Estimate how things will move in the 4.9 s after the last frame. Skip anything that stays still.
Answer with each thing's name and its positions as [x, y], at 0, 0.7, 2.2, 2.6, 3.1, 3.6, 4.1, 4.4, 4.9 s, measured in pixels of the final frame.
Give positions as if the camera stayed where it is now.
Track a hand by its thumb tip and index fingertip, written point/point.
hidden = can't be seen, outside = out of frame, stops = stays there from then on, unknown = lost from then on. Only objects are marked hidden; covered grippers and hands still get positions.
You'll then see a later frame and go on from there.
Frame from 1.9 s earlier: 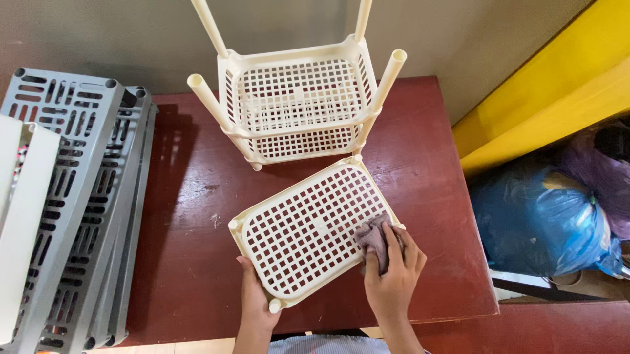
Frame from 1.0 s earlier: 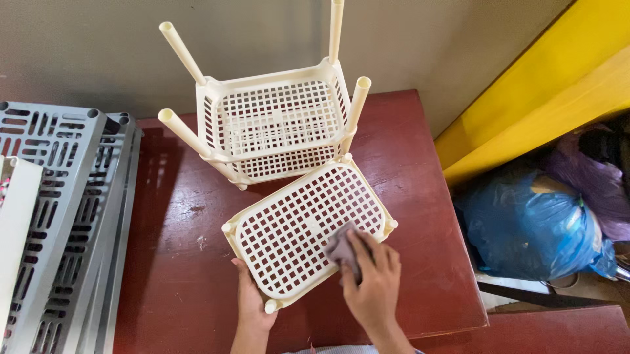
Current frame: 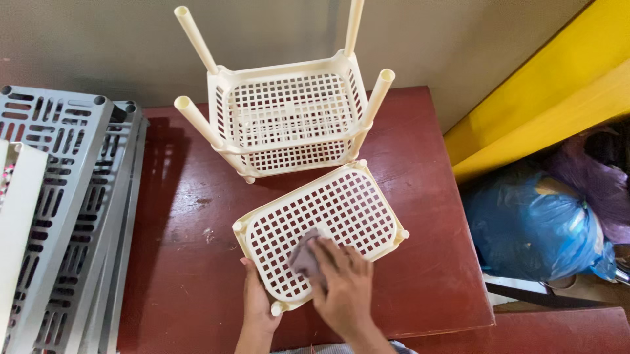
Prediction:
cream plastic lattice basket: [321, 234] [330, 245] [299, 229] [295, 230] [252, 247] [291, 216] [290, 246] [286, 258] [276, 272]
cream tiered rack with posts: [290, 117] [290, 117] [290, 117] [290, 117] [290, 117] [288, 119] [288, 147] [281, 156] [278, 216]
mauve cleaning cloth: [308, 256] [356, 201] [361, 238] [380, 254] [390, 277] stops
left hand: [243, 260]/[271, 248] [254, 261]/[281, 250] [226, 260]/[251, 244] [219, 262]/[245, 245] [163, 258]/[205, 243] [189, 172]/[207, 152] [179, 205]/[200, 183] [172, 223]/[199, 196] [152, 245]/[190, 223]
right hand: [310, 274]/[316, 246] [351, 210]/[361, 189] [362, 257]/[372, 227] [377, 263]/[387, 241] [382, 169]/[392, 143] [366, 139]/[363, 123] [364, 178]/[357, 168] [366, 192]/[364, 173] [373, 241]/[385, 226]

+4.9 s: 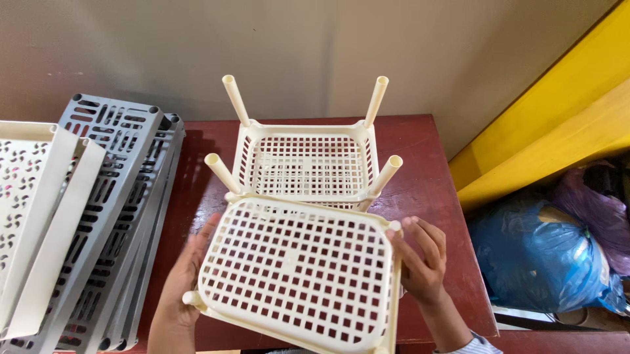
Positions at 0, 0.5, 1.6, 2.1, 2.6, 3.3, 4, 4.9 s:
cream plastic lattice basket: [293, 267] [294, 201] [306, 139] [307, 144] [302, 148] [305, 143] [309, 149] [310, 205]
left hand: [190, 235]/[220, 221] [188, 235]/[192, 234] [207, 166]/[214, 152] [198, 171]/[216, 154] [196, 178]/[202, 159] [197, 170]/[206, 160] [179, 107]/[195, 93] [201, 136]/[228, 147]
right hand: [379, 247]/[390, 233] [406, 213]/[401, 218] [408, 155]/[397, 171] [416, 177]/[384, 162] [409, 181]/[408, 164] [406, 168]/[406, 155] [427, 102]/[397, 96] [422, 135]/[396, 155]

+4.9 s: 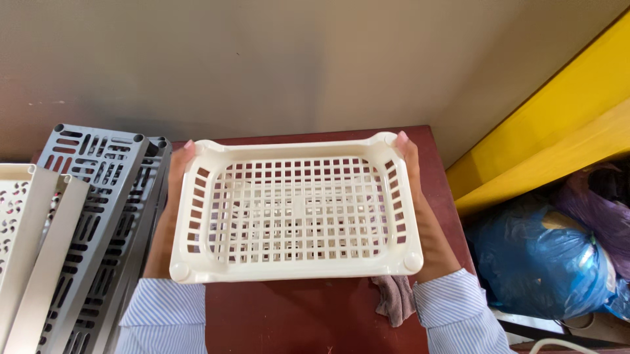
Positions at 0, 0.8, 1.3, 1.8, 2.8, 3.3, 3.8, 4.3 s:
cream plastic lattice basket: [298, 208] [302, 220] [299, 224] [299, 230] [297, 233] [294, 234] [294, 213] [289, 215]
left hand: [187, 147]/[215, 155] [192, 159]/[210, 174] [189, 154]/[216, 157] [184, 168]/[208, 165] [187, 161]/[216, 156] [186, 156]/[206, 165] [191, 139]/[199, 152] [128, 263]/[180, 235]
right hand: [402, 134]/[379, 155] [402, 143]/[392, 142] [400, 141]/[371, 144] [401, 148]/[383, 147] [400, 152]/[367, 133] [405, 150]/[374, 146] [400, 134]/[385, 147] [423, 248]/[393, 225]

